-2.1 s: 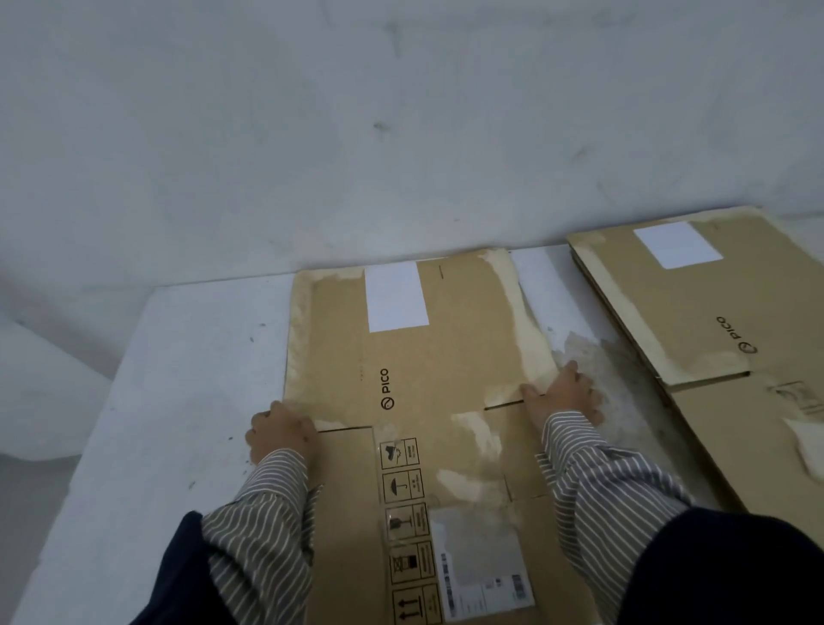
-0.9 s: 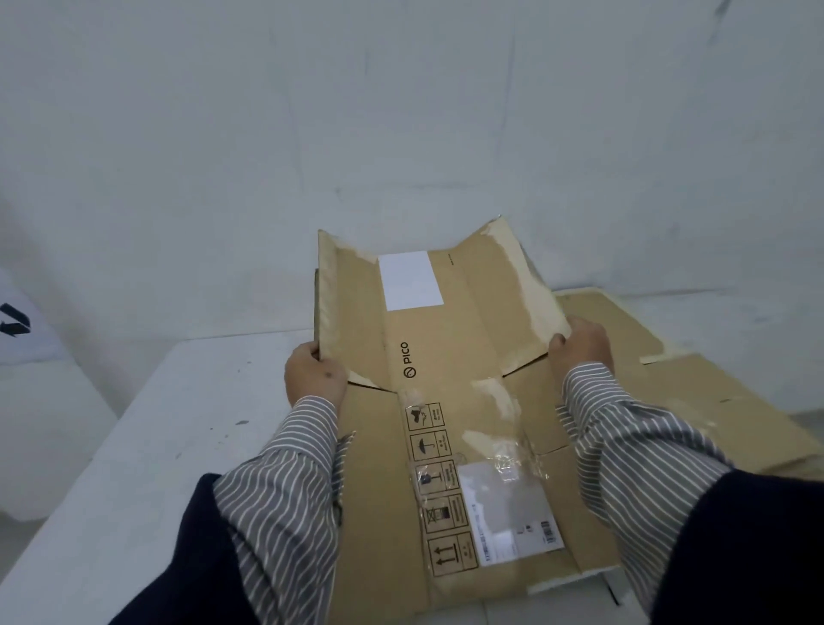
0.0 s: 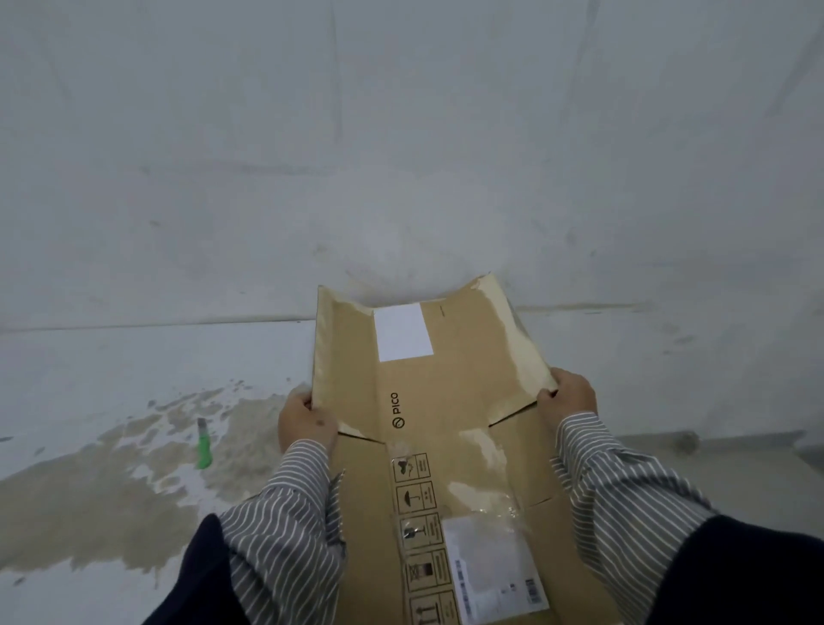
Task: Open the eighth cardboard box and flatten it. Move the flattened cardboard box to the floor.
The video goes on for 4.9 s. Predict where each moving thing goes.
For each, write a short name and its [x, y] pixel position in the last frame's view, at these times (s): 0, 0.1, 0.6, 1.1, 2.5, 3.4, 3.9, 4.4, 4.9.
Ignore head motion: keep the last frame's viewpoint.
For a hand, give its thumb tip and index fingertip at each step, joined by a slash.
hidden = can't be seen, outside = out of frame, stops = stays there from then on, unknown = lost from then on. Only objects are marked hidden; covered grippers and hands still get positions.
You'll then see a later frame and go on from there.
flattened PICO cardboard box: [440, 441] [437, 434] [442, 406] [446, 411] [445, 416] [447, 416] [441, 416] [411, 423] [199, 509]
stack of flattened cardboard boxes: hidden hidden hidden hidden [441, 449] [445, 449] [436, 445] [404, 435] [228, 496]
left hand: [313, 413]/[312, 397] [315, 410]/[314, 395] [324, 400]/[321, 393] [342, 404]/[337, 409] [367, 390]/[337, 414] [372, 392]/[333, 417] [360, 385]/[321, 396] [308, 401]/[260, 417] outside
right hand: [551, 392]/[546, 374] [544, 387]/[539, 375] [533, 378]/[543, 368] [536, 376]/[551, 395] [532, 379]/[554, 404] [520, 375]/[541, 408] [518, 381]/[552, 406] [497, 360]/[529, 379] [307, 388]/[355, 394]

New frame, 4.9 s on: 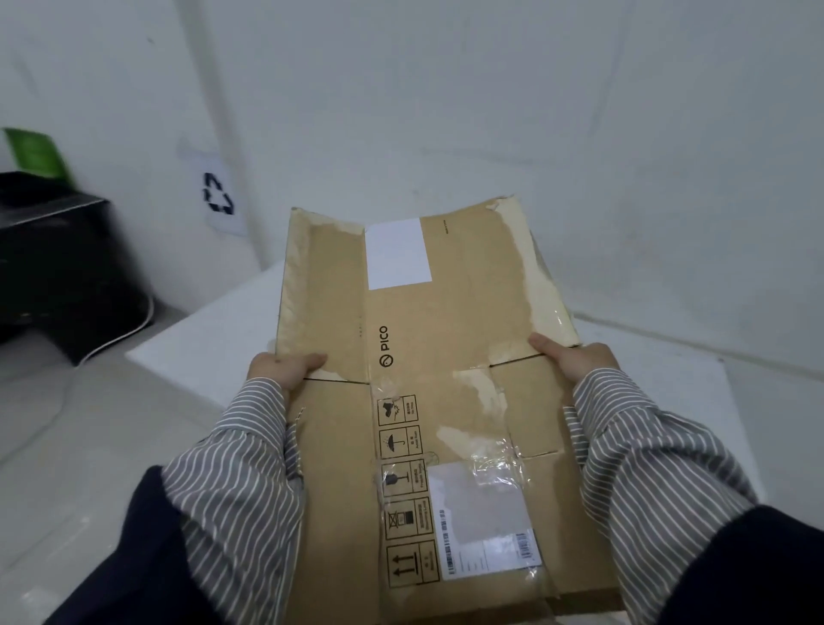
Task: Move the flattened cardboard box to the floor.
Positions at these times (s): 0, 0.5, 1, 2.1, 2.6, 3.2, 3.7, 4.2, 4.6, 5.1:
flattened PICO cardboard box: [430, 384] [164, 382] [51, 327] [84, 265] [136, 315] [180, 391] [200, 413] [204, 414] stops
stack of flattened cardboard boxes: [430, 397] [164, 395] [52, 336] [81, 269] [133, 318] [177, 393] [197, 416] [201, 416] stops
left hand: [331, 354]/[298, 363] [38, 366]/[15, 380] outside [42, 238]/[40, 245] [120, 289]/[119, 296] [174, 362]/[171, 367] [197, 384]/[195, 387] [203, 384]/[201, 386] [210, 385]/[207, 385] [212, 386]/[213, 373]
right hand: [527, 333]/[556, 357] [252, 323]/[302, 341] [116, 271]/[167, 289] [127, 250]/[158, 276] [167, 310]/[183, 332] [201, 395]/[209, 416] [218, 421]/[222, 442] [221, 422]/[227, 444] [226, 424]/[231, 447] [228, 427]/[242, 439]

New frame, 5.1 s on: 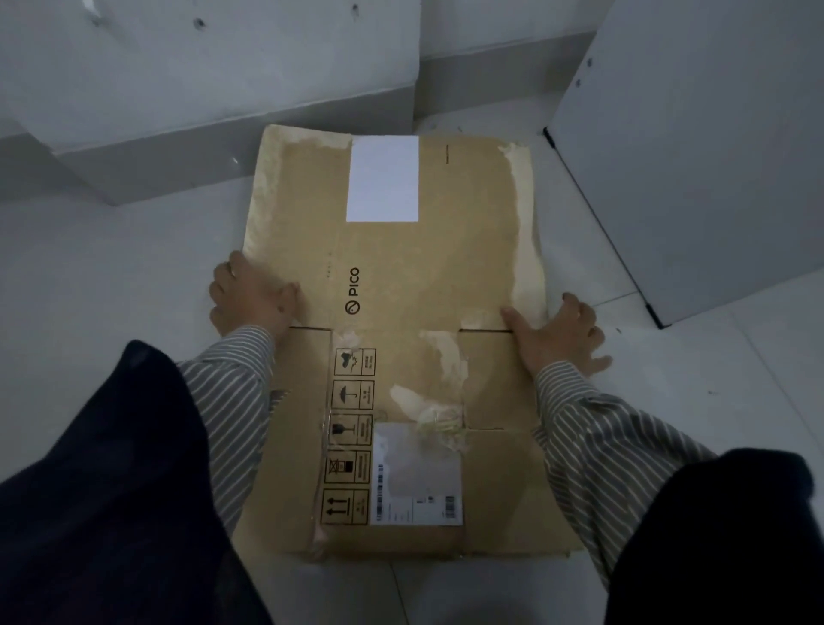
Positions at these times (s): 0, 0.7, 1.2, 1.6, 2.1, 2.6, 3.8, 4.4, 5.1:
flattened PICO cardboard box: [395, 332] [396, 337] [396, 333] [398, 328] [440, 308] [465, 279] [465, 279] [475, 280] [467, 277]
stack of flattened cardboard boxes: [395, 343] [396, 347] [395, 347] [398, 342] [439, 318] [461, 291] [462, 291] [471, 293] [464, 291]
left hand: [292, 284]/[237, 258] [424, 479]/[391, 419] [380, 579]/[381, 461] [386, 554]/[389, 455] [459, 512]/[455, 423] [510, 464]/[497, 386] [491, 464]/[490, 374] [508, 422]/[481, 353] [441, 345]/[406, 299]
right hand: [506, 308]/[572, 295] [431, 469]/[453, 421] [430, 575]/[457, 468] [440, 552]/[463, 458] [505, 487]/[521, 411] [547, 430]/[558, 366] [530, 450]/[536, 354] [513, 425]/[497, 334] [488, 354]/[476, 288]

